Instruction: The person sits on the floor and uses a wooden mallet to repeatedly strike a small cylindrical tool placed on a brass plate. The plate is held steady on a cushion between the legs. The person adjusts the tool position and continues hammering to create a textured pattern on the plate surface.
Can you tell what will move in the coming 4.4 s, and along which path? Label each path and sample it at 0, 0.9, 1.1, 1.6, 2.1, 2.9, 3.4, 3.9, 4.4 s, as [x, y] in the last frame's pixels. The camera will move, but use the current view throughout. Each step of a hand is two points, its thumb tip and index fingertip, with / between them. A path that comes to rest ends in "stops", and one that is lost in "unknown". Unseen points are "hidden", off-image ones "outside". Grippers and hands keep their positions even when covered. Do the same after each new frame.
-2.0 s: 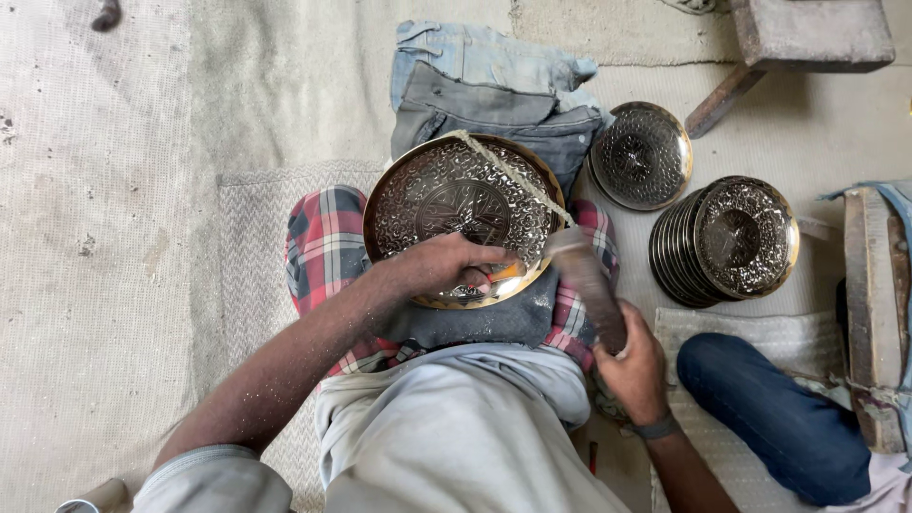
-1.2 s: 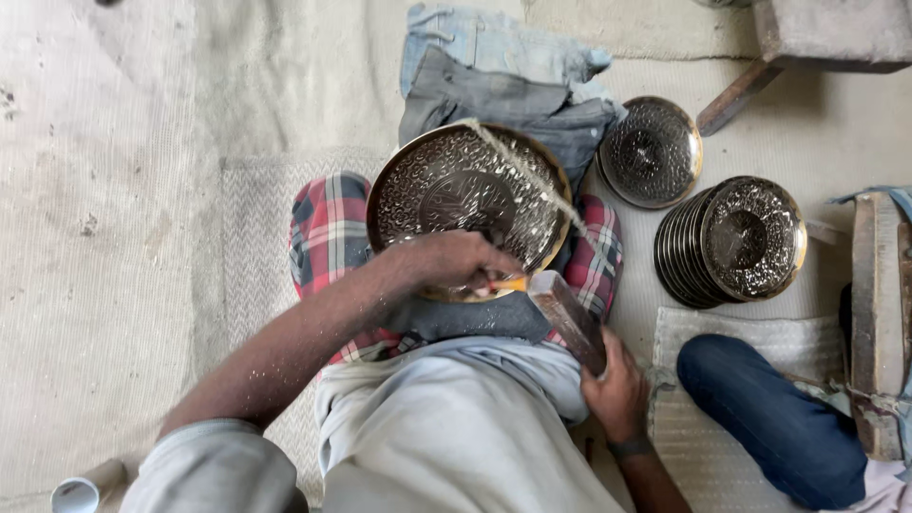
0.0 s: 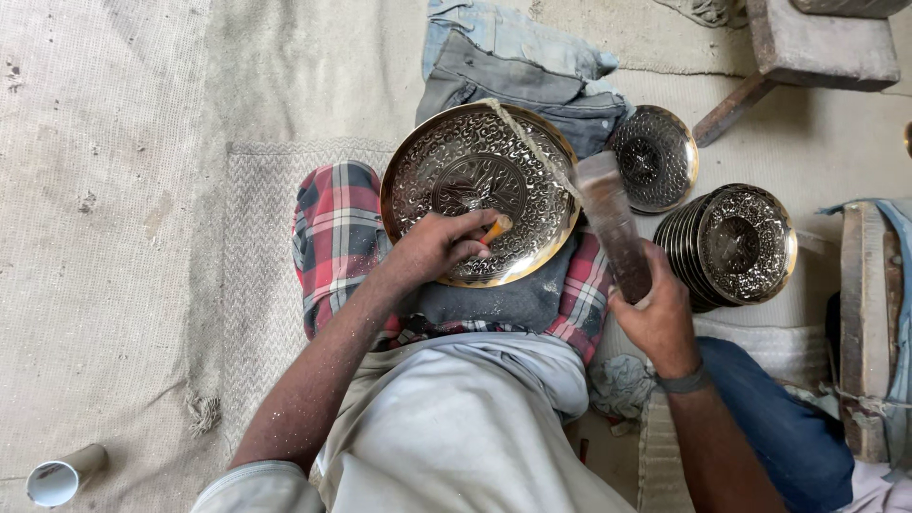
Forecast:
wooden mallet stick: [614, 228] [601, 237] [575, 244] [589, 229] [619, 223] [621, 225] [719, 223] [555, 153] [562, 200]
small orange and red chisel: [493, 232] [494, 231] [495, 232] [493, 228] [495, 224] [500, 224] [432, 218] [434, 230] [435, 233]
left hand: [490, 252]/[501, 213] [490, 248]/[502, 211] [491, 251]/[503, 214] [491, 246]/[498, 209] [492, 245]/[498, 207] [494, 245]/[505, 207] [452, 238]/[426, 206] [447, 246]/[425, 220] [446, 243]/[427, 218]
right hand: [614, 293]/[626, 241] [625, 287]/[643, 242] [624, 287]/[629, 240] [617, 286]/[629, 237] [625, 282]/[637, 233] [631, 283]/[645, 226] [594, 250]/[636, 211] [572, 231]/[562, 152] [601, 207]/[535, 172]

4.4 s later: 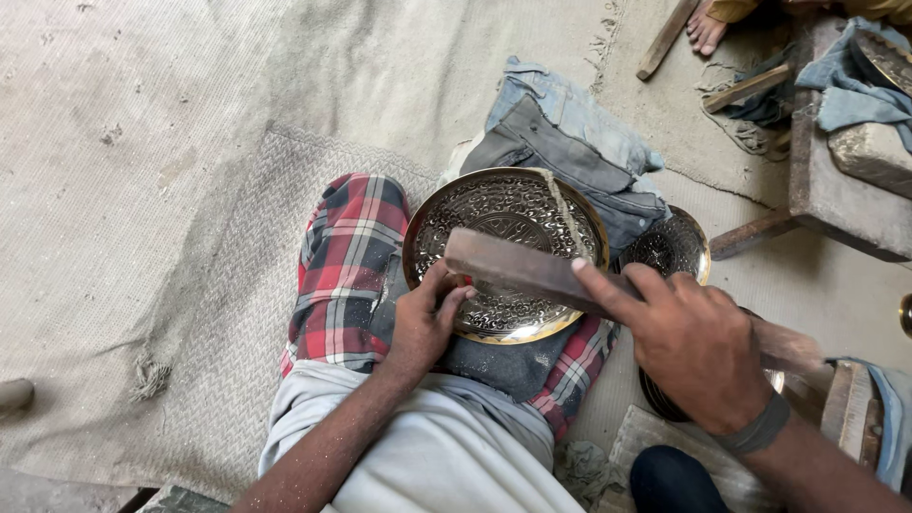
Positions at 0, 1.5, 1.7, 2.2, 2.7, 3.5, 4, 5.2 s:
wooden mallet stick: [598, 291] [579, 292] [594, 250] [606, 302] [571, 277] [574, 281] [600, 302] [626, 264]
right hand: [633, 308]/[582, 258] [621, 331]/[595, 261] [615, 322]/[622, 244] [644, 325]/[607, 266] [629, 333]/[602, 274] [638, 334]/[617, 261] [629, 324]/[607, 266] [611, 306]/[600, 262]

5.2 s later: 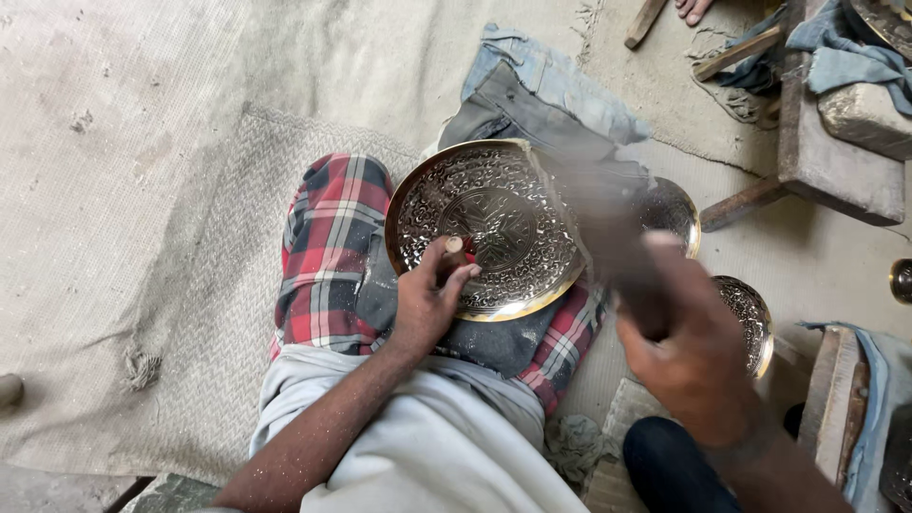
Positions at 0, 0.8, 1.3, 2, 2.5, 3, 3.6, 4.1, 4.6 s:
wooden mallet stick: [613, 242] [589, 284] [573, 268] [607, 227] [631, 282] [603, 322] [580, 253] [606, 407] [628, 445]
small orange and red chisel: [459, 251] [469, 262] [470, 259] [476, 264] [448, 238] [366, 206] [372, 203] [525, 317] [516, 340]
large engraved brass plate: [487, 229] [487, 229] [487, 229] [487, 229] [487, 229] [480, 243] [473, 239] [463, 238] [463, 238]
left hand: [468, 269]/[454, 238] [475, 277]/[471, 251] [472, 278]/[469, 241] [482, 284]/[474, 250] [457, 260]/[452, 233] [376, 226]/[366, 198] [380, 222]/[372, 205] [509, 335]/[540, 308] [499, 347]/[538, 342]
right hand: [598, 286]/[585, 241] [623, 328]/[622, 257] [621, 321]/[607, 261] [634, 277]/[659, 215] [617, 335]/[644, 292] [551, 372]/[576, 354] [531, 313]/[568, 294] [535, 428]/[563, 426] [555, 448]/[581, 438]

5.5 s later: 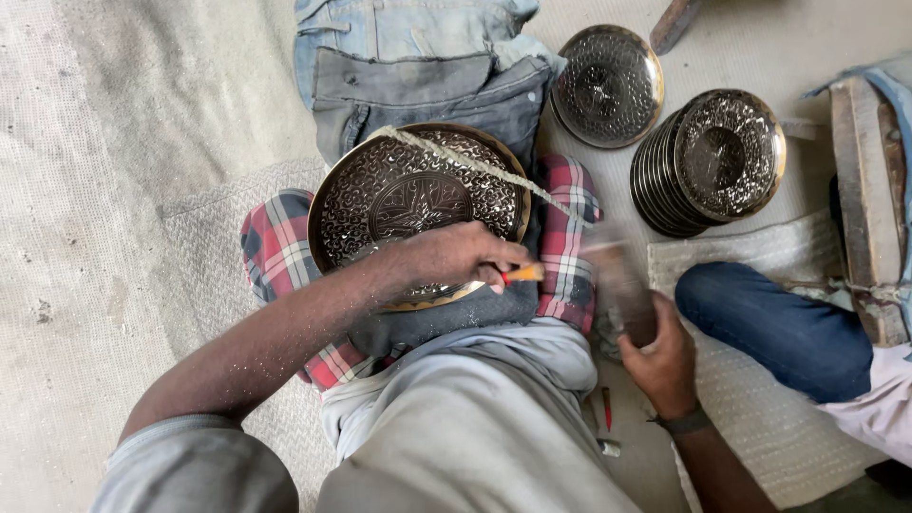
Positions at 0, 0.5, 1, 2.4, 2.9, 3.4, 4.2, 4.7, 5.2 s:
wooden mallet stick: [624, 292] [585, 268] [605, 196] [572, 315] [606, 281] [569, 254] [552, 332] [593, 328] [552, 315]
small orange and red chisel: [520, 275] [512, 259] [500, 233] [499, 293] [495, 274] [477, 260] [487, 308] [485, 302] [477, 290]
left hand: [502, 292]/[535, 271] [504, 281]/[518, 245] [492, 261]/[503, 223] [483, 298]/[514, 284] [476, 292]/[505, 260] [471, 286]/[483, 252] [466, 311]/[501, 305] [464, 309]/[497, 297] [461, 298]/[490, 286]
right hand: [623, 335]/[645, 295] [625, 313]/[631, 265] [623, 262]/[626, 211] [590, 356]/[603, 320] [588, 324]/[602, 288] [591, 303]/[602, 252] [577, 359]/[589, 330] [578, 351]/[602, 324] [573, 355]/[587, 314]

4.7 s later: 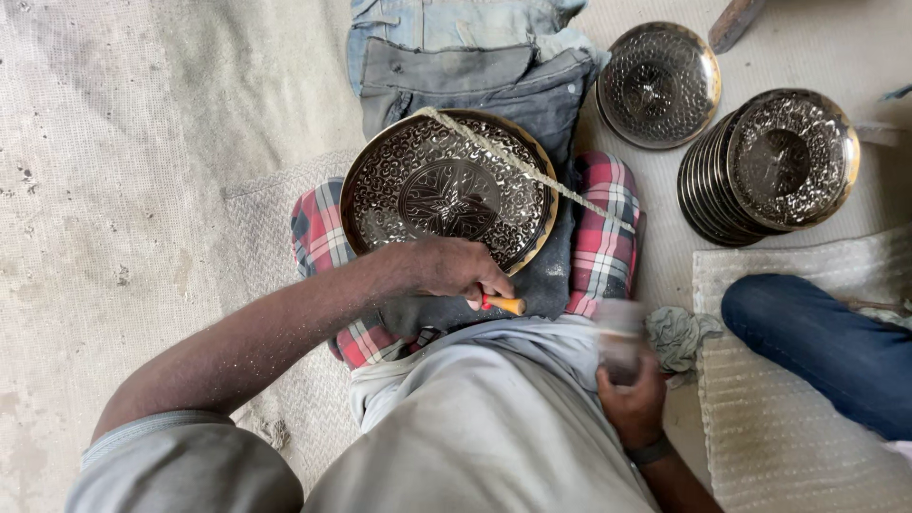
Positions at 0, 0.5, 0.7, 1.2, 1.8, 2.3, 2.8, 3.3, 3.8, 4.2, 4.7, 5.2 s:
wooden mallet stick: [620, 342] [576, 324] [578, 316] [591, 291] [619, 255] [557, 158] [609, 296] [624, 315] [593, 321] [587, 309] [639, 268] [585, 274]
small orange and red chisel: [502, 304] [495, 290] [496, 285] [492, 274] [480, 258] [447, 243] [518, 270] [522, 294] [517, 298] [513, 291] [510, 271] [503, 263]
left hand: [480, 309]/[515, 299] [478, 297]/[510, 287] [475, 295]/[510, 279] [472, 291]/[502, 268] [467, 284]/[480, 252] [463, 262]/[454, 228] [508, 290]/[537, 256] [499, 305]/[540, 289] [501, 302]/[537, 288] [497, 299]/[532, 277] [493, 294]/[521, 257] [490, 285]/[510, 253]
right hand: [602, 364]/[630, 339] [594, 368]/[613, 326] [595, 367]/[614, 317] [592, 350]/[606, 306] [600, 327]/[612, 283] [543, 213]/[572, 174] [625, 340]/[653, 293] [628, 349]/[657, 312] [614, 358]/[634, 323] [615, 351]/[636, 309] [616, 328]/[631, 285] [621, 319]/[634, 264]

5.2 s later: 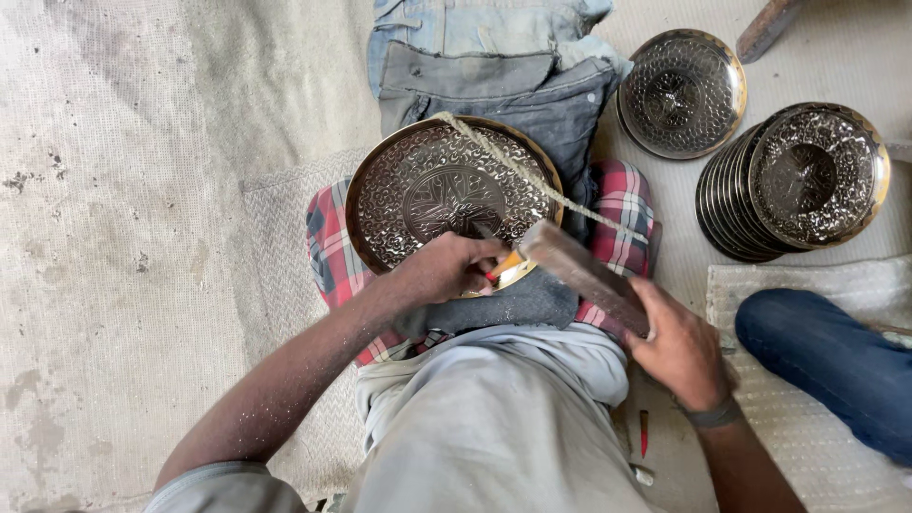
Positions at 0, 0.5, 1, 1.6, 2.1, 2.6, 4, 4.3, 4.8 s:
wooden mallet stick: [587, 279] [673, 310] [568, 348] [567, 340] [601, 328] [564, 310] [639, 194] [594, 163] [595, 180]
small orange and red chisel: [503, 265] [506, 292] [499, 315] [497, 305] [496, 298] [489, 279] [492, 226] stops
left hand: [489, 287]/[510, 255] [486, 304]/[523, 285] [481, 316]/[518, 308] [476, 312]/[509, 305] [471, 302]/[506, 285] [467, 295]/[496, 270] [506, 249]/[486, 210] stops
right hand: [622, 326]/[638, 271] [614, 349]/[643, 319] [599, 380]/[624, 346] [598, 379]/[618, 346] [597, 372]/[619, 327] [598, 359]/[612, 314] [660, 204]/[623, 148] [649, 221]/[631, 150] [650, 236]/[643, 163]

